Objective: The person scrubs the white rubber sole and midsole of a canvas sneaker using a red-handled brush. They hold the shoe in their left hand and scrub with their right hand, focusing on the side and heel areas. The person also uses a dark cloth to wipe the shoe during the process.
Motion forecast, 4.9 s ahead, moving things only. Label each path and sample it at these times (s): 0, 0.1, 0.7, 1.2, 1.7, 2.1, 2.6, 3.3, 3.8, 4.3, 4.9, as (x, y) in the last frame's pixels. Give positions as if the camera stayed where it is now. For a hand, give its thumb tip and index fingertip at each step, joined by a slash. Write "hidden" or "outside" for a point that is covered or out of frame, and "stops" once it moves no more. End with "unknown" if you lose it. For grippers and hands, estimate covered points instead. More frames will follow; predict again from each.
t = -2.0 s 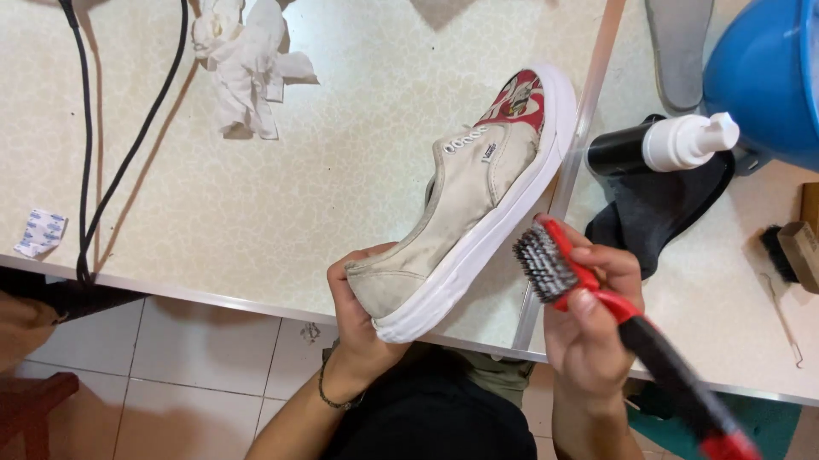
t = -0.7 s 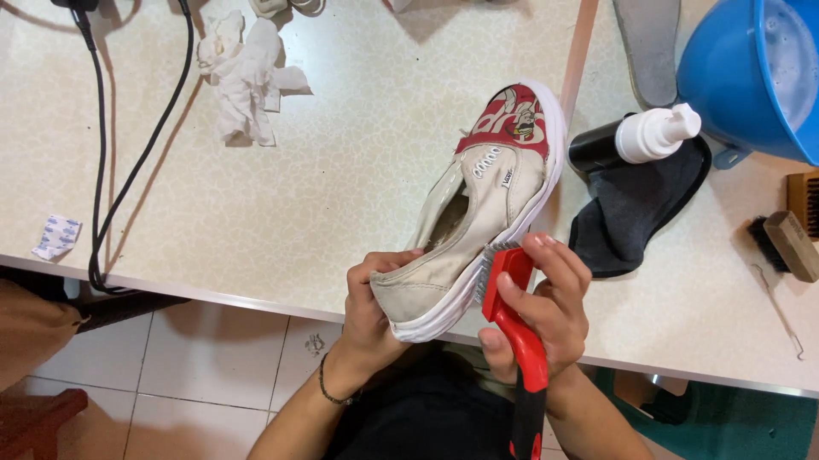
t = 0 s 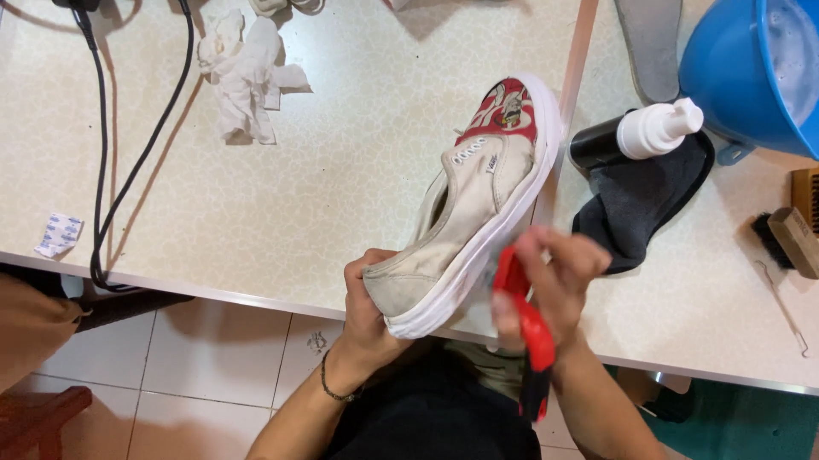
red and black handled scrub brush: (531, 326) (547, 322) (559, 309) (572, 302) (572, 305) (562, 323) (565, 321) (558, 325) (572, 311) (575, 303) (557, 322)
left hand: (436, 306)/(387, 268) (432, 307)/(386, 269) (433, 306)/(391, 264) (433, 305)/(400, 262) (427, 298)/(404, 273) (420, 303)/(388, 263) (426, 304)/(391, 259) (426, 297)/(395, 256) (425, 301)/(401, 263) (428, 296)/(400, 263) (420, 301)/(391, 255)
right hand: (491, 311)/(520, 243) (502, 296)/(528, 224) (506, 287)/(525, 243) (516, 273)/(535, 259) (515, 264)/(539, 255) (495, 318)/(512, 298) (499, 310)/(517, 290) (495, 304)/(515, 292) (512, 277)/(529, 275) (514, 262)/(534, 257) (495, 307)/(515, 291)

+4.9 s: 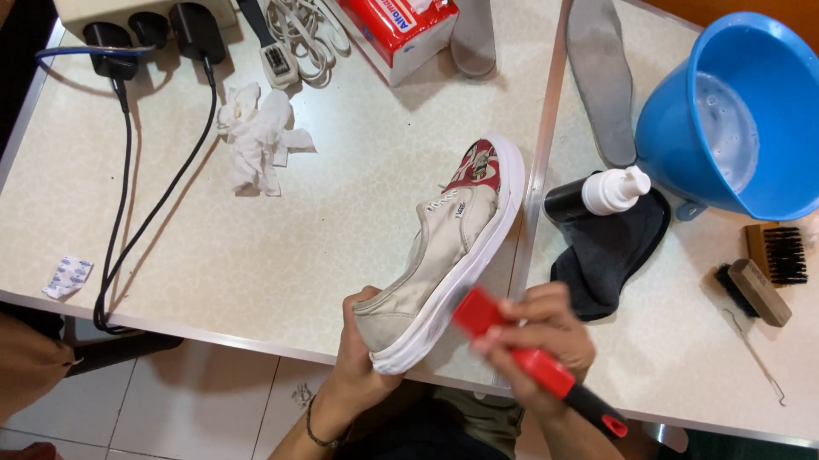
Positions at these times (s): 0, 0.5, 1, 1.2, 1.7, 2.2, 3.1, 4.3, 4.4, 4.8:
beige canvas sneaker with red toe: (445, 256) (453, 253) (452, 257) (454, 258) (457, 263) (455, 263) (466, 265) (469, 275) (473, 274) (480, 280)
red and black handled scrub brush: (535, 363) (552, 347) (559, 346) (558, 366) (560, 360) (558, 456) (563, 450) outside outside outside
left hand: (409, 345)/(383, 299) (419, 343)/(391, 304) (430, 350)/(400, 302) (430, 347)/(402, 302) (434, 348)/(411, 310) (449, 344)/(422, 314) (455, 346)/(431, 303) (449, 357)/(432, 319) (472, 367)/(438, 323) (463, 358)/(459, 338)
right hand: (478, 349)/(496, 333) (500, 316)/(515, 313) (511, 328)/(524, 328) (513, 356)/(523, 356) (513, 342)/(526, 340) (498, 436)/(527, 432) (501, 419)/(531, 420) (495, 438)/(521, 436) (463, 458)/outside (495, 454)/(524, 459)

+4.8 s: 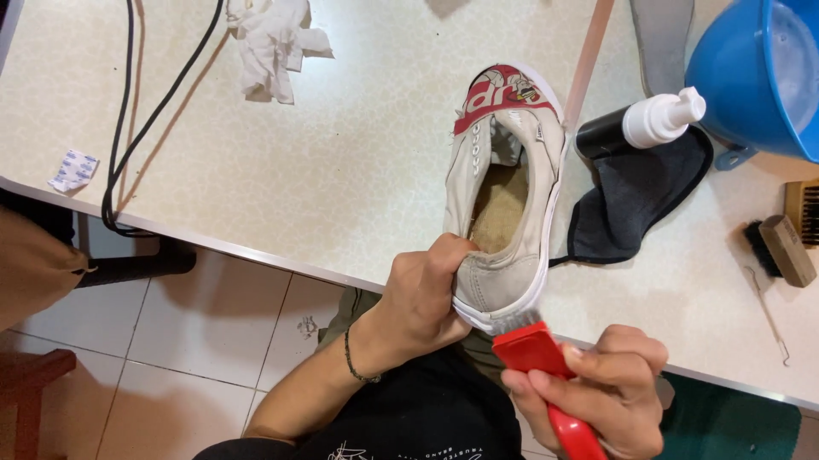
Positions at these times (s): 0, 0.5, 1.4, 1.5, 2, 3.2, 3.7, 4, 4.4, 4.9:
red and black handled scrub brush: (558, 404) (605, 382) (616, 371) (612, 367) (616, 367) (623, 333) (625, 330) (608, 357) (615, 352) (605, 372)
left hand: (476, 279)/(476, 255) (456, 277)/(497, 256) (511, 261)/(521, 254) (484, 260)/(499, 254) (497, 279)/(508, 276) (486, 293)/(491, 300) (496, 304)/(490, 296) (491, 304)/(491, 300) (492, 305)/(493, 299) (500, 306)/(499, 300)
right hand: (502, 371)/(533, 375) (552, 346)/(573, 356) (561, 335)/(582, 345) (561, 334)/(581, 342) (562, 336)/(584, 343) (552, 352)/(571, 320) (554, 347)/(573, 323) (539, 362)/(559, 342) (541, 365)/(564, 343) (534, 367)/(562, 358)

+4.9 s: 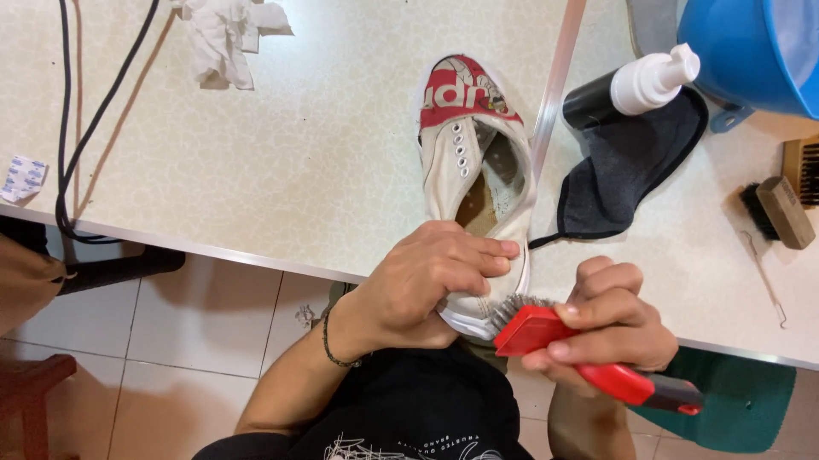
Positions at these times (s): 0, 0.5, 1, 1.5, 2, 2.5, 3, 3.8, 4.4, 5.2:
red and black handled scrub brush: (594, 363) (616, 339) (602, 350) (580, 387) (576, 379) (593, 361) (575, 382) (598, 366) (585, 376) (562, 393)
left hand: (484, 298)/(481, 293) (486, 297)/(479, 290) (476, 312)/(476, 302) (475, 304)/(473, 302) (474, 310)/(466, 301) (476, 299)/(482, 298) (480, 298)/(479, 295) (473, 295)/(479, 297) (475, 300)/(477, 298) (476, 304)/(478, 299)
right hand: (521, 359)/(549, 350) (550, 333)/(577, 321) (546, 339)/(572, 336) (522, 375)/(558, 377) (526, 358)/(557, 365) (547, 330)/(574, 345) (528, 349)/(554, 365) (540, 328)/(584, 352) (535, 345)/(567, 362) (515, 371)/(548, 384)

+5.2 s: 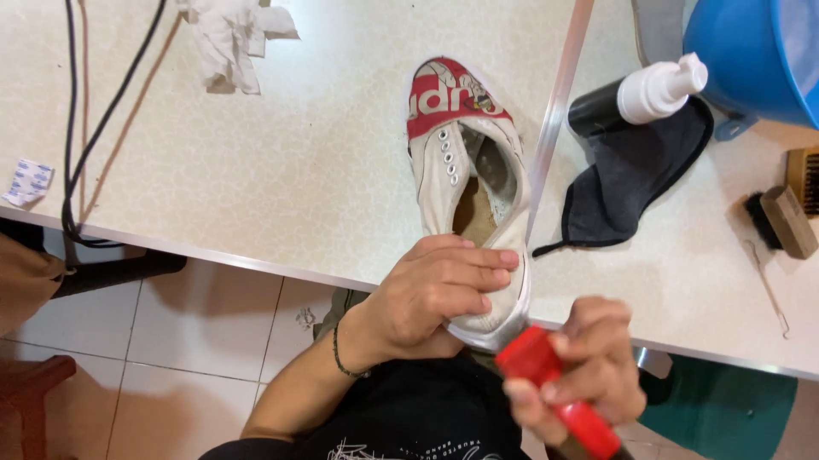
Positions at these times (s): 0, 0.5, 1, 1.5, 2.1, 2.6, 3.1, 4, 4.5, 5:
beige canvas sneaker with red toe: (471, 201) (476, 205) (471, 203) (471, 199) (476, 205) (477, 206) (483, 218) (490, 212) (490, 218) (499, 232)
red and black handled scrub brush: (567, 404) (571, 403) (597, 373) (599, 361) (596, 384) (605, 352) (610, 409) (557, 416) (531, 422) (584, 404)
left hand: (482, 314)/(484, 309) (487, 316)/(484, 312) (483, 307)/(486, 307) (492, 308)/(489, 305) (491, 318)/(483, 308) (491, 322)/(486, 312) (492, 339)/(472, 320) (507, 326)/(479, 314) (502, 338)/(472, 319) (480, 353)/(459, 321)
right hand: (520, 381)/(553, 395) (523, 377)/(552, 393) (553, 339)/(578, 358) (556, 331)/(578, 350) (548, 363)/(575, 376) (563, 319)/(587, 342) (569, 411)/(596, 415) (523, 401)/(545, 411) (490, 421)/(531, 423) (540, 403)/(565, 400)

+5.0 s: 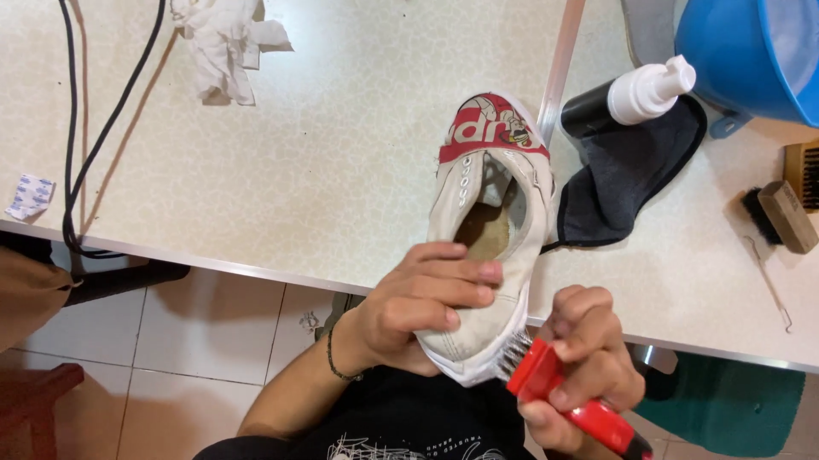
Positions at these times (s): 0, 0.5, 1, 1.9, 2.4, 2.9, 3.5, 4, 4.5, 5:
beige canvas sneaker with red toe: (489, 235) (481, 219) (479, 217) (494, 223) (491, 219) (496, 215) (490, 214) (493, 214) (493, 213) (498, 209)
red and black handled scrub brush: (576, 404) (552, 392) (552, 393) (587, 375) (578, 374) (557, 408) (588, 384) (579, 387) (574, 390) (552, 404)
left hand: (472, 355)/(450, 324) (468, 326)/(438, 307) (469, 325)/(437, 307) (489, 330)/(461, 314) (493, 329)/(455, 310) (496, 325)/(460, 308) (500, 319)/(467, 302) (503, 324)/(472, 303) (504, 314)/(475, 299) (507, 314)/(476, 294)
right hand: (532, 404)/(557, 400) (501, 378)/(535, 383) (509, 385)/(537, 385) (542, 360)/(564, 368) (541, 359)/(561, 369) (517, 404)/(547, 407) (553, 365)/(575, 378) (548, 376)/(567, 387) (545, 386)/(568, 389) (515, 393)/(545, 403)

